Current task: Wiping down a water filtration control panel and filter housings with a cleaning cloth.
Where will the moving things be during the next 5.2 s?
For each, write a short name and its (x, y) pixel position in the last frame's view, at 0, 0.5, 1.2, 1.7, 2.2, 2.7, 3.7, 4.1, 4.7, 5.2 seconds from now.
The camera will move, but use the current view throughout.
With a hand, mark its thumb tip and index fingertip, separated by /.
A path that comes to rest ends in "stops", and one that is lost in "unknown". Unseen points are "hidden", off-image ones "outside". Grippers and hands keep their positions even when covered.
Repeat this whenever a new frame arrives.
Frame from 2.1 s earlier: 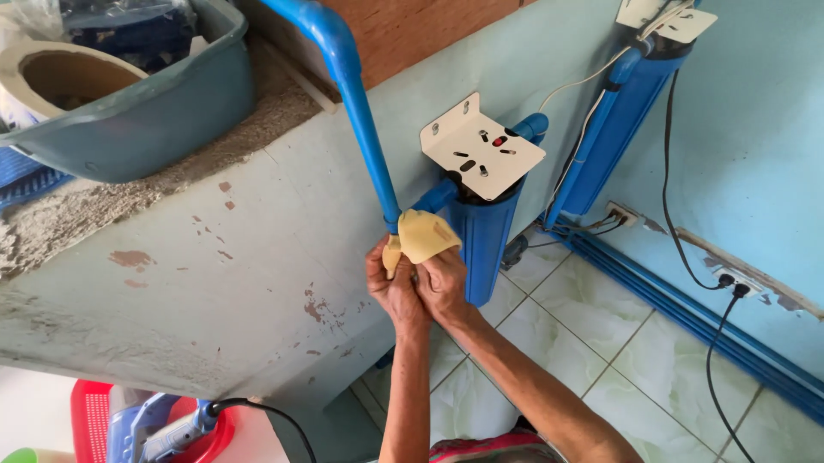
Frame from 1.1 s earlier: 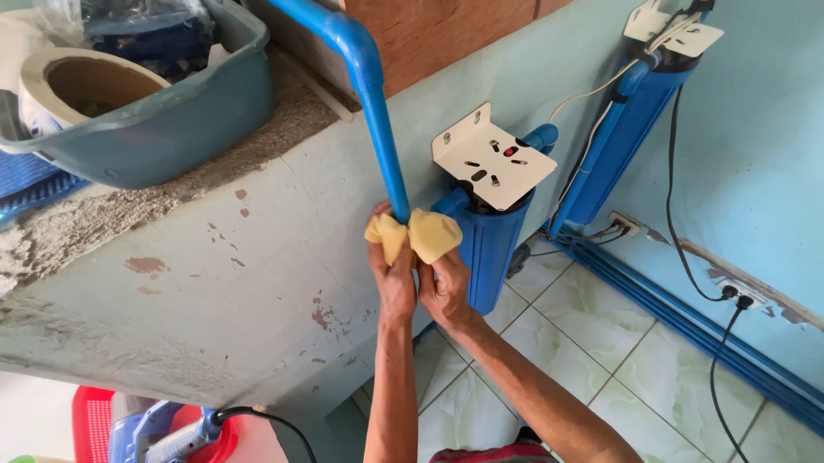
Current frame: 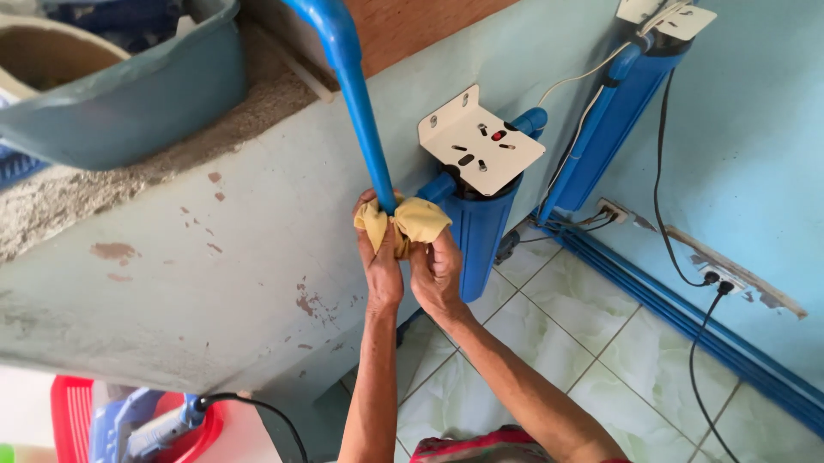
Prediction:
yellow cleaning cloth: (404, 223) (406, 249) (416, 262) (348, 137) (390, 221) (377, 180) (418, 306) (454, 340) (537, 306) (532, 265)
left hand: (386, 220)/(372, 192) (377, 249)/(355, 224) (387, 277)/(379, 266) (328, 181)/(308, 149) (383, 248)/(369, 219) (382, 214)/(328, 163) (393, 321)/(394, 303) (419, 331)/(420, 321) (512, 307)/(512, 300) (508, 288)/(503, 285)
right hand: (414, 238)/(409, 216) (441, 241)/(432, 218) (436, 271)/(423, 240) (360, 167)/(348, 131) (389, 242)/(384, 212) (378, 203)/(364, 171) (433, 326)/(422, 308) (499, 347)/(508, 358) (575, 334)/(564, 305) (558, 255)/(553, 241)

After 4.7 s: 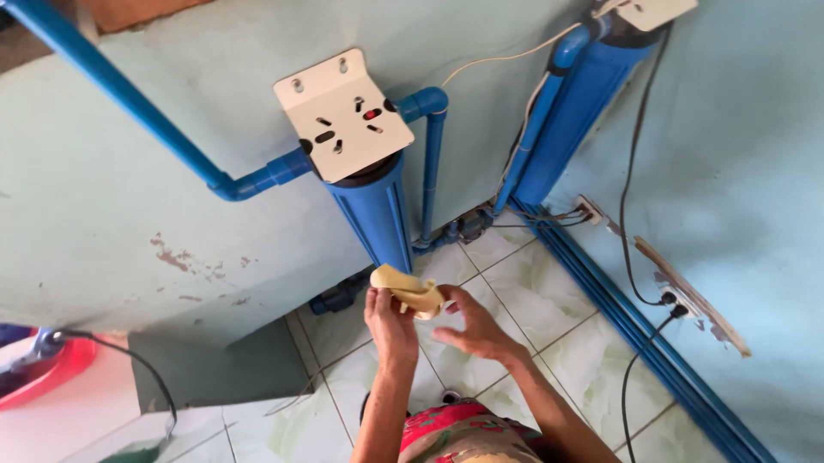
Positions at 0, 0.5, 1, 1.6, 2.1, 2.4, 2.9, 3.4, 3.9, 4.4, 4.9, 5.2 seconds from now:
yellow cleaning cloth: (408, 291) (414, 249) (369, 221) (372, 255) (373, 247) (386, 276) (416, 274) (430, 260) (389, 166) (395, 213) (386, 172) (402, 216)
left hand: (382, 286)/(387, 279) (375, 266)/(375, 263) (365, 269)/(363, 258) (366, 281)/(367, 271) (369, 289)/(372, 282) (367, 300)/(368, 292) (400, 281)/(401, 267) (407, 276)/(404, 259) (383, 178)/(377, 172) (391, 221)/(382, 212) (383, 183)/(377, 171) (397, 222)/(392, 212)
right hand: (435, 326)/(437, 295) (449, 244)/(450, 228) (388, 193)/(391, 167) (387, 210)/(380, 202) (385, 226)/(382, 210) (400, 261)/(392, 254) (432, 260)/(426, 248) (464, 246)/(451, 231) (406, 162)/(413, 137) (404, 202)/(402, 190) (395, 165)/(389, 146) (406, 200)/(407, 188)

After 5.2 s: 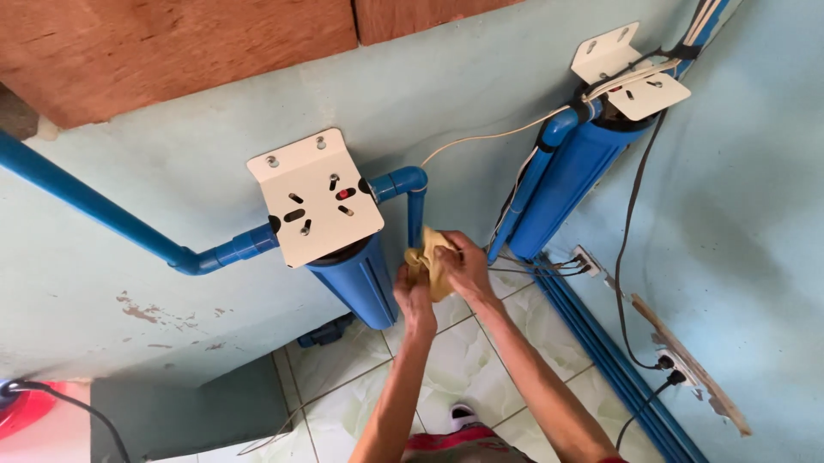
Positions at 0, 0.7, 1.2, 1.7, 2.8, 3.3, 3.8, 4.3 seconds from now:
yellow cleaning cloth: (430, 262) (419, 170) (446, 243) (437, 242) (424, 250) (424, 278) (417, 259) (419, 276)
left hand: (424, 267)/(419, 256) (425, 272)/(415, 237) (420, 275)/(418, 263) (438, 277)/(432, 260) (419, 261)/(409, 254) (417, 285)/(410, 277) (416, 270)/(405, 260) (420, 291)/(410, 277)
right hand: (437, 247)/(438, 234) (399, 205)/(387, 176) (471, 223)/(469, 208) (438, 211)/(440, 191) (433, 242)/(427, 232) (427, 269)/(420, 259) (423, 250)/(417, 241) (423, 269)/(422, 255)

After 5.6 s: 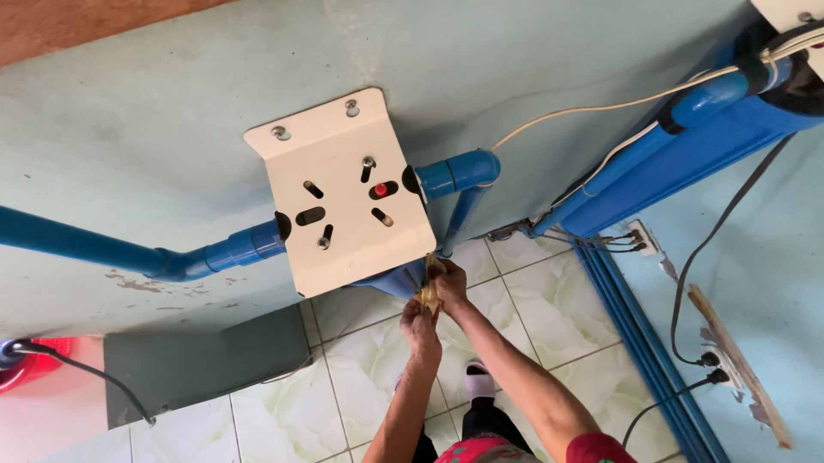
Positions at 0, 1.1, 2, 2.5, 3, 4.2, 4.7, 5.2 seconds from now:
yellow cleaning cloth: (430, 287) (432, 289) (437, 284) (437, 297) (436, 300) (403, 374) (334, 291) (359, 273)
left hand: (426, 304)/(421, 294) (429, 315)/(424, 307) (425, 313)/(422, 303) (431, 312)/(430, 304) (429, 325)/(425, 309) (390, 382)/(391, 350) (328, 287)/(323, 243) (363, 271)/(360, 254)
right hand: (434, 276)/(428, 260) (434, 273)/(433, 260) (443, 276)/(446, 267) (449, 290)/(447, 282) (450, 290)/(445, 274) (392, 394)/(383, 355) (339, 353)/(353, 304) (360, 334)/(366, 306)

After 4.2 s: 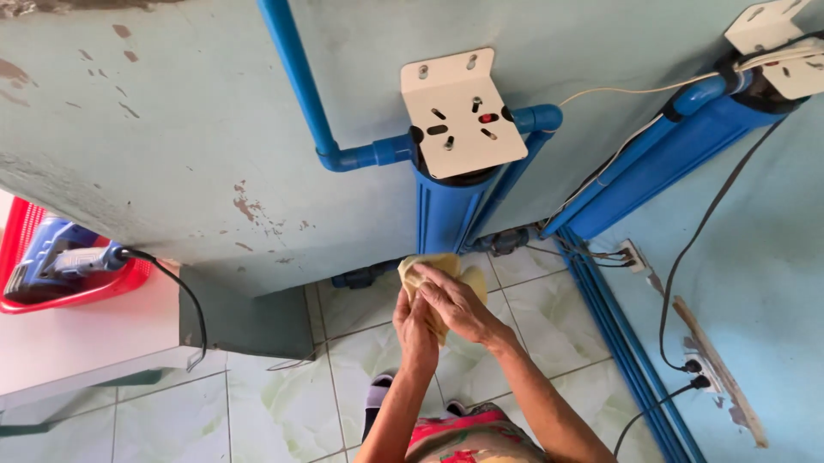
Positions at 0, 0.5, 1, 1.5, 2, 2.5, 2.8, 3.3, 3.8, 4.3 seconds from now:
yellow cleaning cloth: (431, 283) (388, 209) (389, 233) (387, 196) (391, 230) (385, 307) (379, 303) (371, 310) (347, 269) (316, 168)
left hand: (420, 290)/(420, 273) (387, 201)/(383, 175) (393, 230)/(390, 219) (382, 180)/(389, 162) (393, 233)/(394, 217) (391, 285)/(399, 278) (379, 294)/(393, 283) (336, 289)/(347, 286) (332, 291)/(346, 272) (301, 189)/(283, 152)
right hand: (425, 287)/(418, 266) (388, 255)/(399, 225) (386, 282)/(392, 262) (390, 240)/(397, 216) (393, 281)/(395, 266) (395, 318)/(397, 302) (388, 307)/(399, 279) (389, 277)/(385, 244) (362, 275)/(366, 258) (307, 199)/(305, 158)

